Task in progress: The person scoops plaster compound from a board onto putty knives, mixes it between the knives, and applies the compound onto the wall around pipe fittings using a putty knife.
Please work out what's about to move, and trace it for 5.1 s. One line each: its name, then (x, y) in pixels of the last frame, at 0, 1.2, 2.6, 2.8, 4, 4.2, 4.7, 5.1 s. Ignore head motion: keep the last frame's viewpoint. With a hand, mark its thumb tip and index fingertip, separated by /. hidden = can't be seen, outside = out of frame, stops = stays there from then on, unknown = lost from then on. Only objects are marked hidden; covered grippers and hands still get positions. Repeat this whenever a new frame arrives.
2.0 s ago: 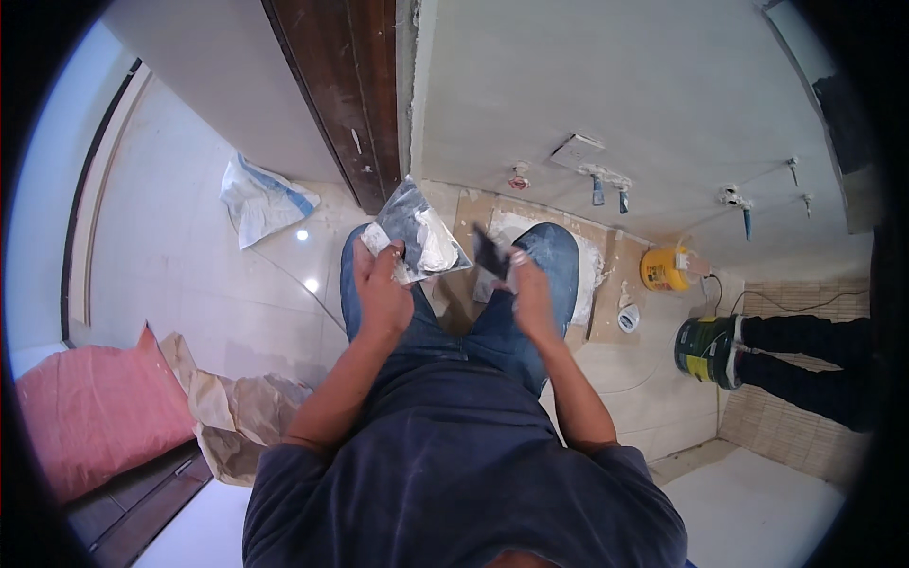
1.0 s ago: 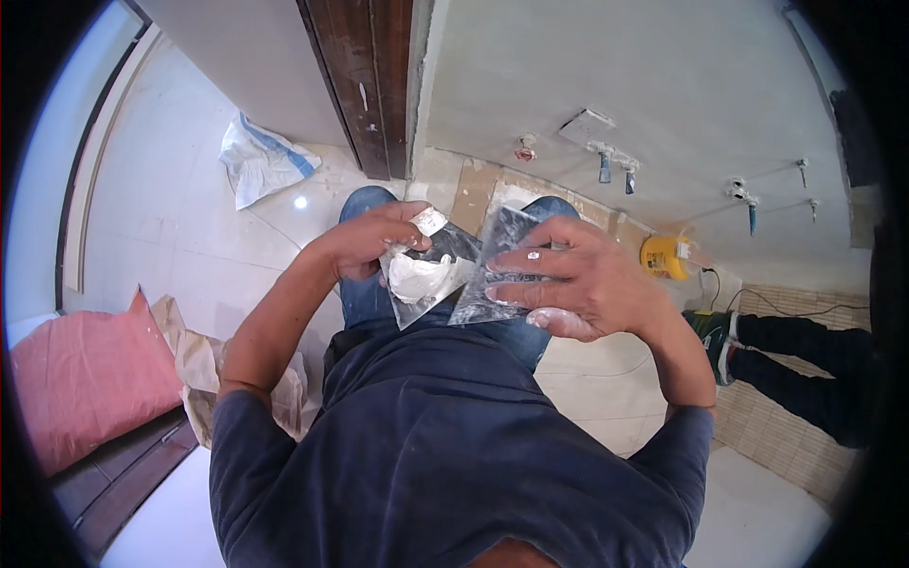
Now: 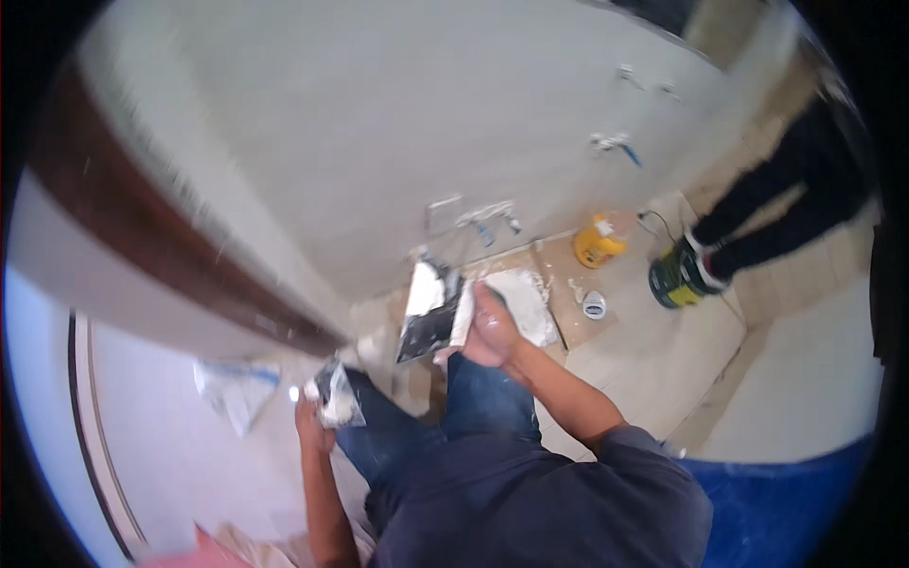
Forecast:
metal putty knife with plaster lump: (335, 396) (348, 387) (351, 386) (352, 384) (354, 380) (350, 386) stops
wide metal putty knife: (433, 310) (601, 97) (535, 116) (609, 99) (603, 128) (596, 100) (615, 94) (624, 53)
left hand: (318, 392)/(321, 372) (335, 389)/(333, 373) stops
right hand: (483, 269)/(429, 280) (585, 100)/(599, 96) (547, 132)/(552, 108) (599, 111)/(611, 101) (591, 127)/(602, 124) (584, 102)/(599, 99) (606, 101)/(614, 96) (619, 56)/(630, 53)

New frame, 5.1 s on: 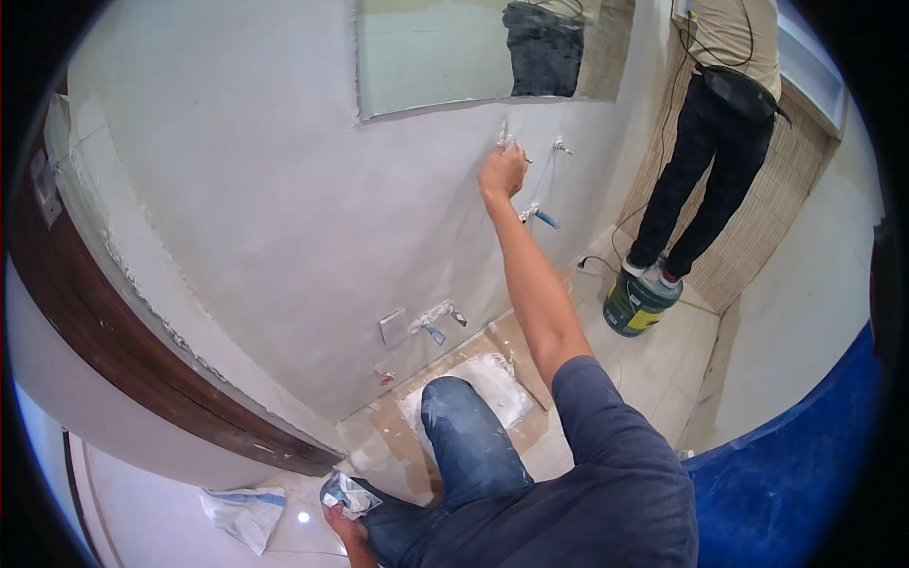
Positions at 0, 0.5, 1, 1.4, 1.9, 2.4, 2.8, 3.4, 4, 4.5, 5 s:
wide metal putty knife: (504, 138) (506, 156) (456, 161) (486, 125) (526, 144) (432, 151) (471, 139) (525, 140) (502, 153) (438, 175) (503, 131)
right hand: (500, 143)/(509, 135) (497, 166)/(504, 152) (468, 174)/(467, 147) (502, 143)/(484, 114) (520, 157)/(523, 142) (443, 171)/(446, 147) (484, 155)/(466, 127) (512, 151)/(518, 143) (498, 162)/(501, 158) (452, 184)/(457, 164) (488, 146)/(497, 132)

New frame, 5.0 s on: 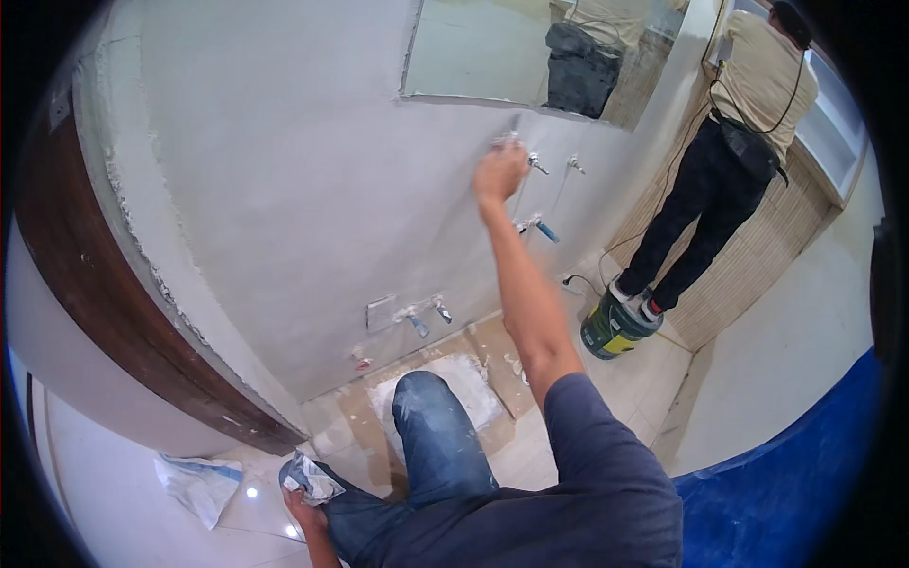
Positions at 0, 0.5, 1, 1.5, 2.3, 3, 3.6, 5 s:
wide metal putty knife: (510, 136) (531, 152) (444, 170) (502, 130) (525, 143) (520, 153) (534, 141) (485, 174)
right hand: (493, 148)/(504, 137) (520, 157)/(523, 156) (463, 185)/(455, 155) (508, 152)/(496, 124) (529, 141)/(529, 146) (517, 149)/(522, 152) (549, 159)/(539, 130) (498, 188)/(493, 159)

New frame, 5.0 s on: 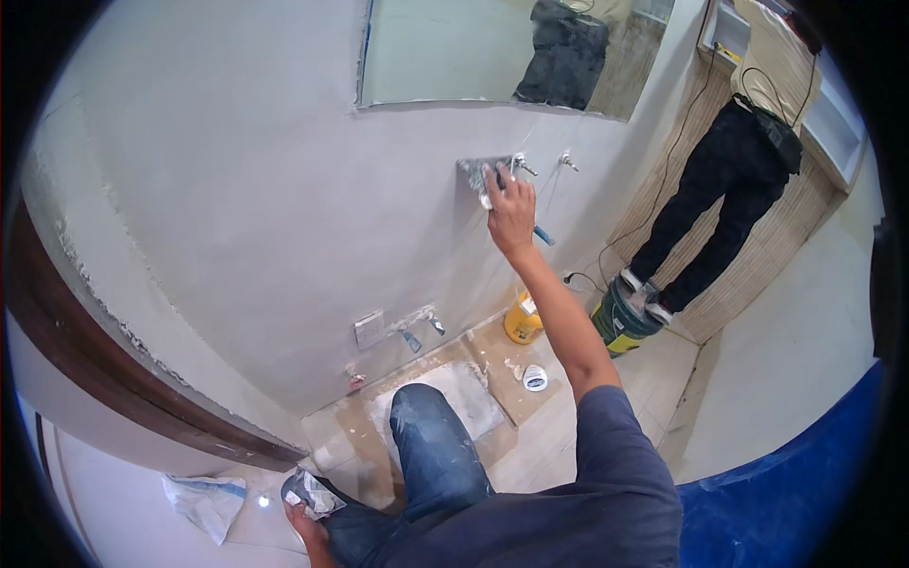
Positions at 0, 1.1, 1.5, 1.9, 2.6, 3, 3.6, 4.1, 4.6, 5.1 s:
wide metal putty knife: (484, 177) (488, 153) (522, 174) (511, 193) (498, 180) (501, 181) (442, 143) (461, 141) (443, 184) (543, 141)
right hand: (499, 192)/(492, 160) (475, 174)/(486, 158) (513, 187)/(522, 179) (497, 199)/(508, 185) (493, 175)/(492, 179) (489, 192)/(495, 184) (439, 160)/(456, 138) (475, 159)/(455, 128) (446, 204)/(437, 169) (533, 141)/(537, 146)

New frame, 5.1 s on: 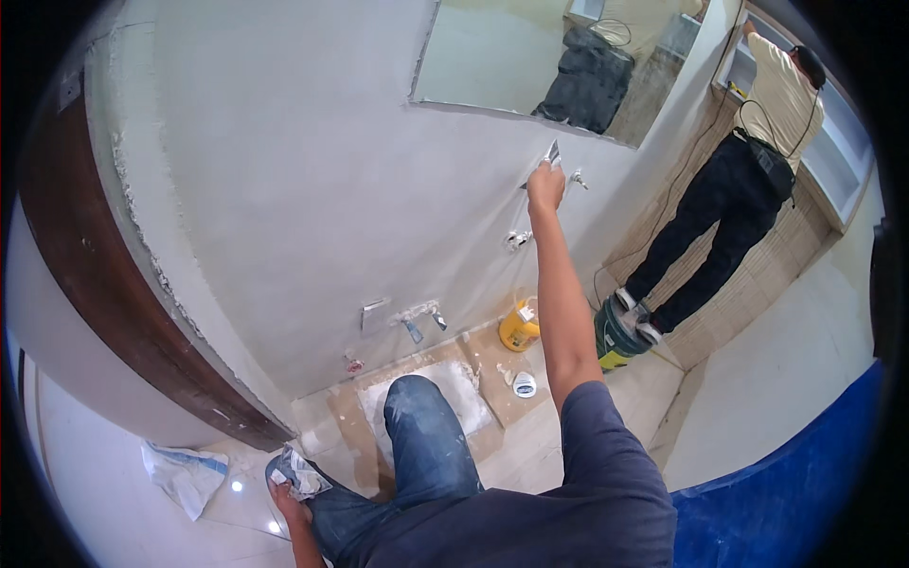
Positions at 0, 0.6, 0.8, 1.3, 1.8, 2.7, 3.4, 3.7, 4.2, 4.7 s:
wide metal putty knife: (548, 159) (395, 156) (421, 169) (449, 174) (504, 179) (481, 184) (474, 216) (401, 147) (497, 177) (508, 174)
right hand: (540, 158)/(542, 163) (399, 185)/(407, 151) (432, 182)/(420, 154) (457, 192)/(444, 163) (495, 190)/(504, 178) (464, 193)/(483, 181) (476, 200)/(470, 204) (399, 166)/(417, 149) (482, 180)/(495, 174) (496, 171)/(504, 170)

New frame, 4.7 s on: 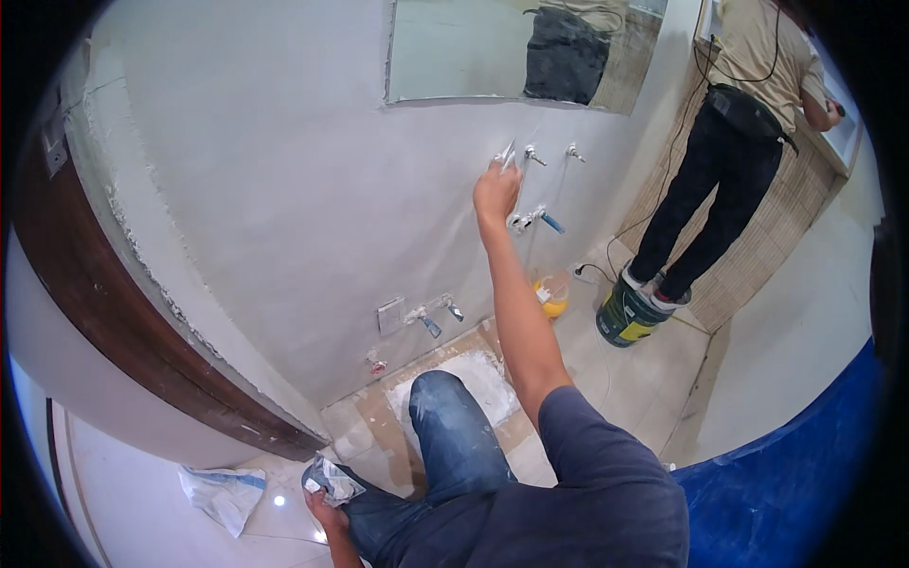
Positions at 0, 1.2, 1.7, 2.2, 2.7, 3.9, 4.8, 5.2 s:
wide metal putty knife: (506, 158) (409, 194) (418, 127) (422, 130) (411, 209) (487, 217) (421, 140) (395, 183)
right hand: (493, 156)/(501, 154) (422, 204)/(398, 181) (422, 142)/(406, 115) (433, 147)/(411, 119) (428, 220)/(401, 200) (475, 222)/(485, 207) (433, 164)/(424, 128) (405, 205)/(389, 175)

